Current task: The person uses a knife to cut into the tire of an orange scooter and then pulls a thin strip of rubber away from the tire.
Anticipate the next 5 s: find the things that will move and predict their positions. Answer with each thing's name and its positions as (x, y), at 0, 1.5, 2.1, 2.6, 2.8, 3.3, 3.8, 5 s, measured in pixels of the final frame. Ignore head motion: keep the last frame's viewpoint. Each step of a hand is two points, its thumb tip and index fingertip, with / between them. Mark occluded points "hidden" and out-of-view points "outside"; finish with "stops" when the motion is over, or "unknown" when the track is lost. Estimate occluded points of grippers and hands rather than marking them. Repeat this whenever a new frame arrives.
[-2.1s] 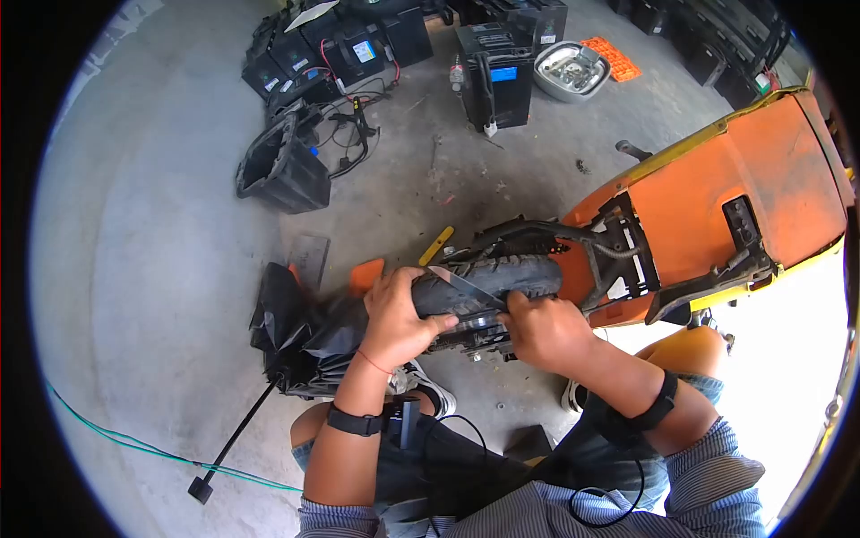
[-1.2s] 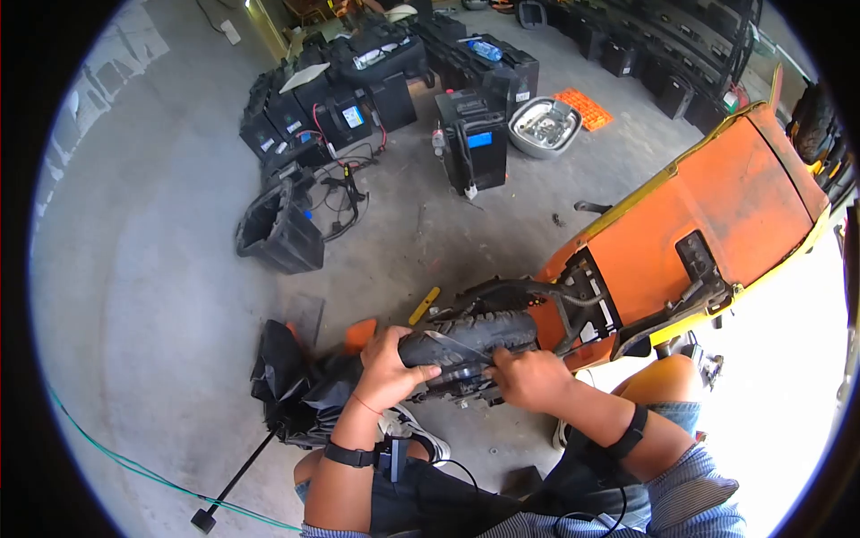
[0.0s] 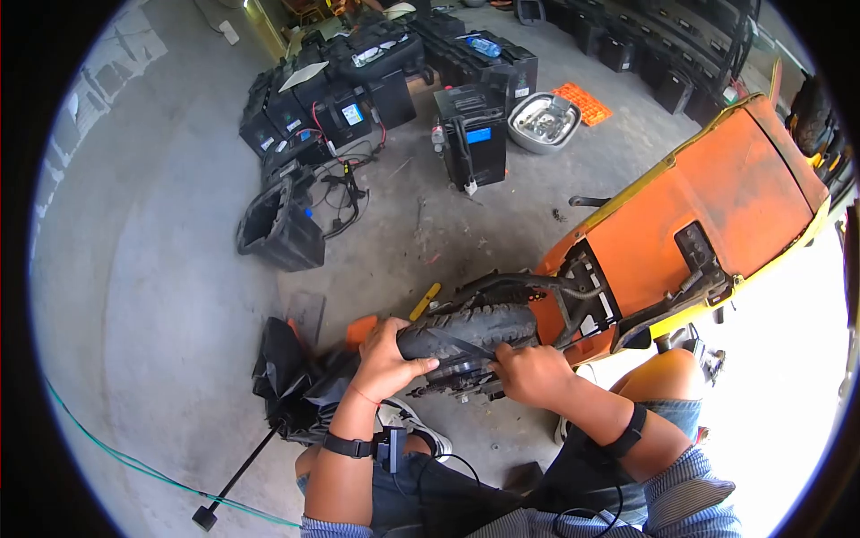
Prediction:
knife with black handle: (476, 351) (477, 353) (491, 346) (466, 359) (466, 359) (469, 362) (451, 351) (459, 356)
right hand: (495, 370)/(509, 359) (491, 372)/(508, 364) (504, 368)/(519, 365) (497, 386)/(500, 381) (498, 388)/(501, 381) (497, 387)/(502, 381) (474, 375)/(483, 374) (485, 381)/(493, 378)

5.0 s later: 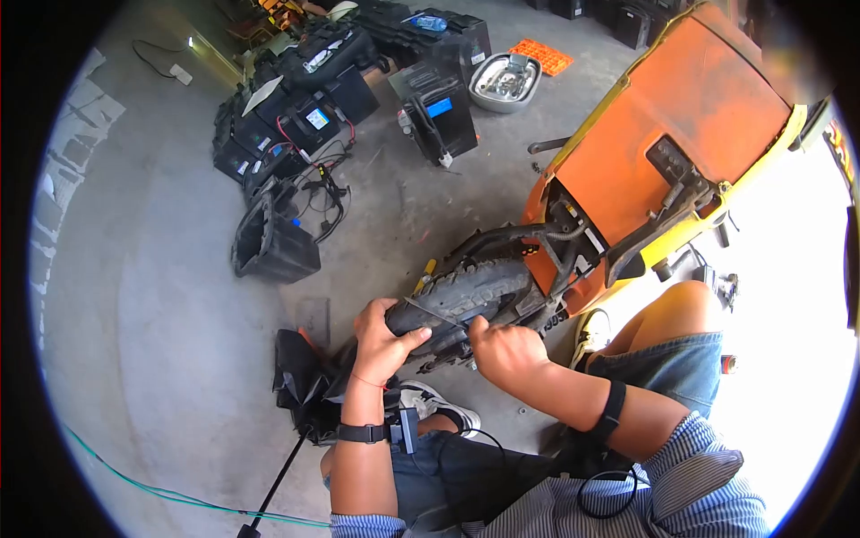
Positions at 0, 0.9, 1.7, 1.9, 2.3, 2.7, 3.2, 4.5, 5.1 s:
knife with black handle: (451, 321) (464, 327) (441, 320) (460, 325) (436, 315) (440, 314) (463, 324) (514, 315) (484, 325)
left hand: (423, 331)/(399, 307) (425, 332)/(403, 311) (423, 333)/(399, 310) (426, 333)/(404, 310) (423, 332)/(401, 308) (426, 330)/(404, 307) (425, 327)/(401, 306) (444, 329)/(438, 304) (442, 324)/(437, 310)
right hand: (482, 342)/(490, 338) (498, 347)/(502, 340) (474, 338)/(480, 338) (495, 343)/(500, 341) (471, 337)/(477, 335) (472, 338)/(477, 335) (494, 347)/(498, 342) (516, 335)/(533, 333) (494, 339)/(504, 333)

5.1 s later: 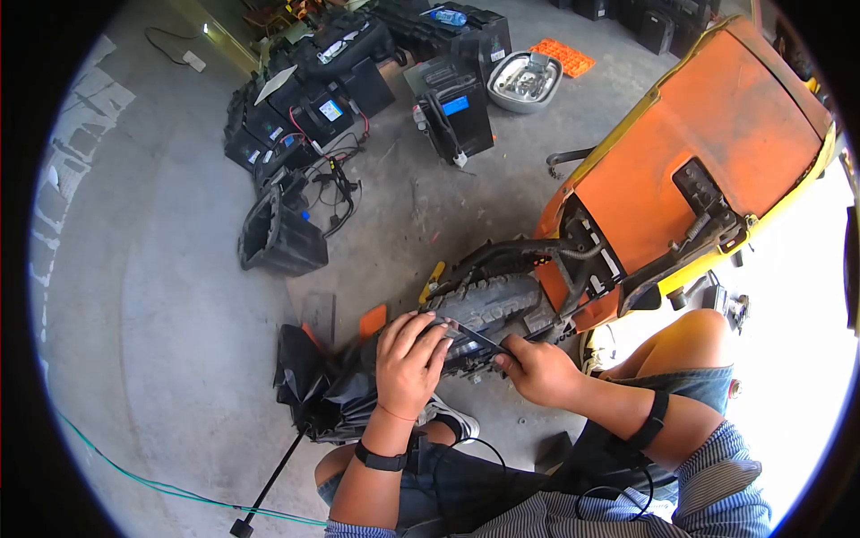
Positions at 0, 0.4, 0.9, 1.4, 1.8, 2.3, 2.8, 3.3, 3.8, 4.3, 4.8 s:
knife with black handle: (490, 344) (494, 340) (479, 334) (469, 330) (462, 325) (459, 325) (472, 331) (487, 335) (473, 331) (465, 331) (483, 345)
left hand: (446, 342)/(442, 328) (443, 342)/(433, 331) (447, 342)/(422, 317) (442, 341)/(411, 308) (444, 337)/(413, 306) (446, 340)/(421, 310) (448, 339)/(421, 307) (446, 338)/(418, 311) (446, 339)/(423, 312) (450, 342)/(426, 309) (445, 344)/(414, 296)
right hand: (500, 360)/(511, 353) (510, 354)/(520, 349) (500, 350)/(509, 340) (487, 350)/(500, 340) (482, 347)/(495, 337) (476, 343)/(490, 335) (489, 347)/(502, 337) (502, 351)/(515, 340) (490, 349)/(504, 338) (479, 349)/(494, 340) (497, 366)/(513, 358)

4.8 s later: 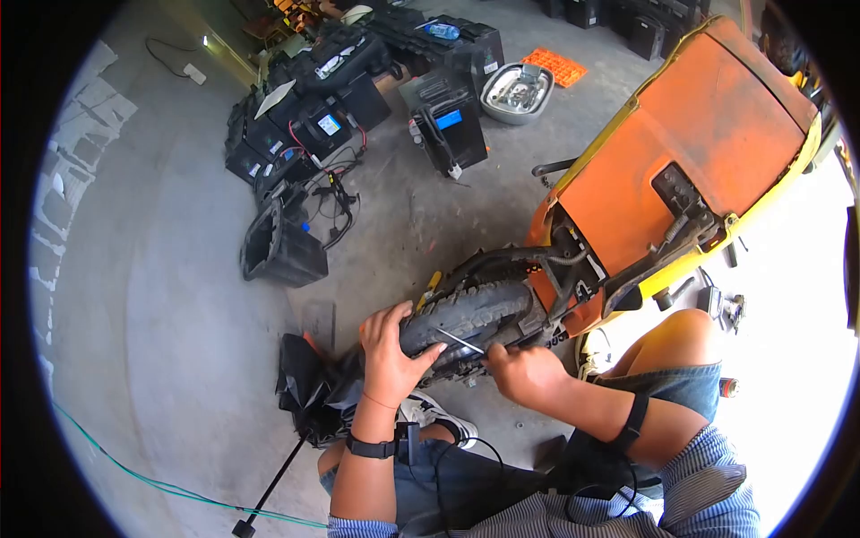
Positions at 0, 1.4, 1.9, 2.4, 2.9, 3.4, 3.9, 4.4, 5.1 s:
knife with black handle: (474, 348) (502, 309) (497, 306) (492, 303) (493, 301) (496, 318) (499, 311) (499, 317) (496, 340)
left hand: (438, 347)/(408, 302) (424, 335)/(410, 313) (446, 330)/(431, 313) (437, 338)/(432, 318) (441, 331)/(431, 320) (442, 337)/(428, 317) (437, 332)/(427, 316) (441, 333)/(432, 316) (434, 344)/(430, 318)
right hand: (488, 368)/(504, 360) (530, 347)/(521, 316) (506, 327)/(525, 322) (504, 321)/(521, 316) (504, 316)/(521, 311) (508, 330)/(523, 325) (512, 325)/(527, 320) (512, 331)/(526, 323) (511, 348)/(526, 347)

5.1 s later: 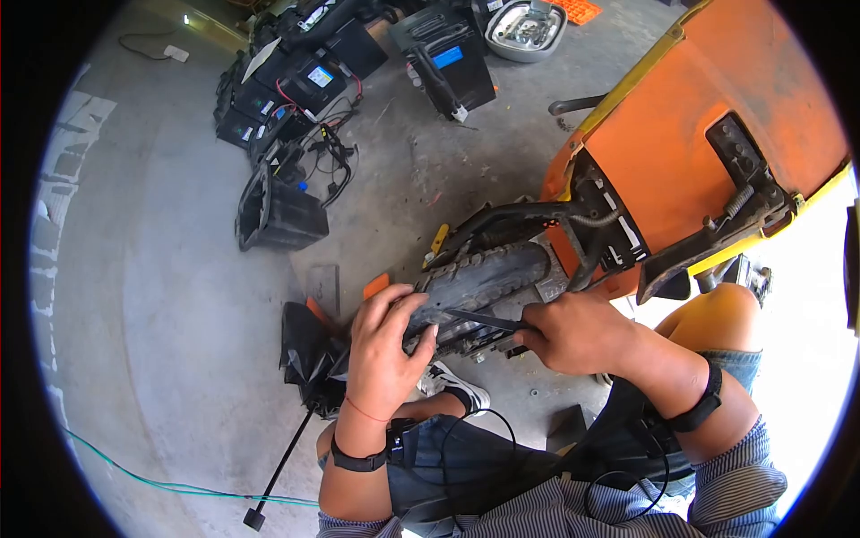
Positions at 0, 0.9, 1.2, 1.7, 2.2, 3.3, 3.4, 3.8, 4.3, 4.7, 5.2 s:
knife with black handle: (505, 324) (492, 342) (487, 343) (497, 328) (519, 301) (509, 285) (514, 281) (516, 280) (518, 281) (515, 283) (535, 298)
left hand: (428, 330)/(421, 299) (431, 323)/(430, 307) (427, 322)/(437, 309) (426, 311)/(429, 308) (418, 305)/(416, 303) (372, 288)/(371, 282) (330, 288)/(352, 256) (269, 288)/(303, 235) (272, 290)/(313, 235) (342, 292)/(321, 249) (368, 295)/(325, 257)
right hand: (523, 336)/(542, 332) (502, 362)/(518, 358) (502, 366)/(520, 357) (518, 349)/(530, 340) (527, 321)/(547, 313) (525, 301)/(544, 292) (526, 297)/(547, 289) (527, 295)/(547, 288) (528, 296)/(548, 288) (530, 299)/(549, 291) (534, 325)/(556, 324)

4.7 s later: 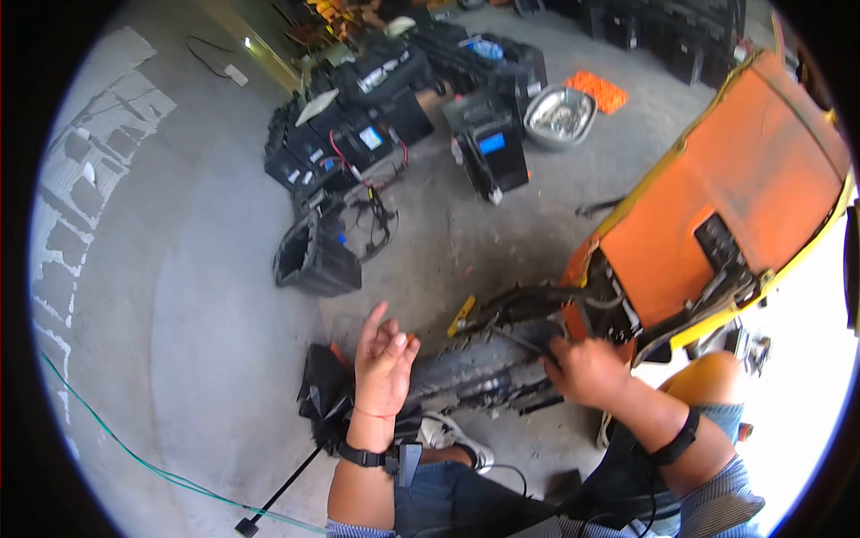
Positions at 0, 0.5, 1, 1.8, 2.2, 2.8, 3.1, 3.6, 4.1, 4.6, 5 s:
knife with black handle: (536, 348) (551, 360) (539, 338) (524, 355) (521, 360) (495, 350) (400, 336) (443, 343) (516, 354) (533, 349) (527, 355)
left hand: (401, 340)/(383, 303) (418, 346)/(380, 309) (482, 379)/(442, 327) (484, 374)/(460, 338) (455, 382)/(436, 347) (518, 403)/(514, 389) (435, 371)/(454, 380) (457, 383)/(483, 394) (519, 403)/(529, 417) (523, 404)/(530, 425) (520, 405)/(519, 426)
right hand: (546, 362)/(562, 357) (548, 381)/(565, 382) (536, 354)/(525, 360) (524, 373)/(528, 385) (521, 378)/(527, 389) (490, 374)/(473, 375) (520, 333)/(534, 281) (508, 372)/(500, 345) (522, 366)/(503, 380) (532, 355)/(516, 366) (524, 366)/(507, 374)

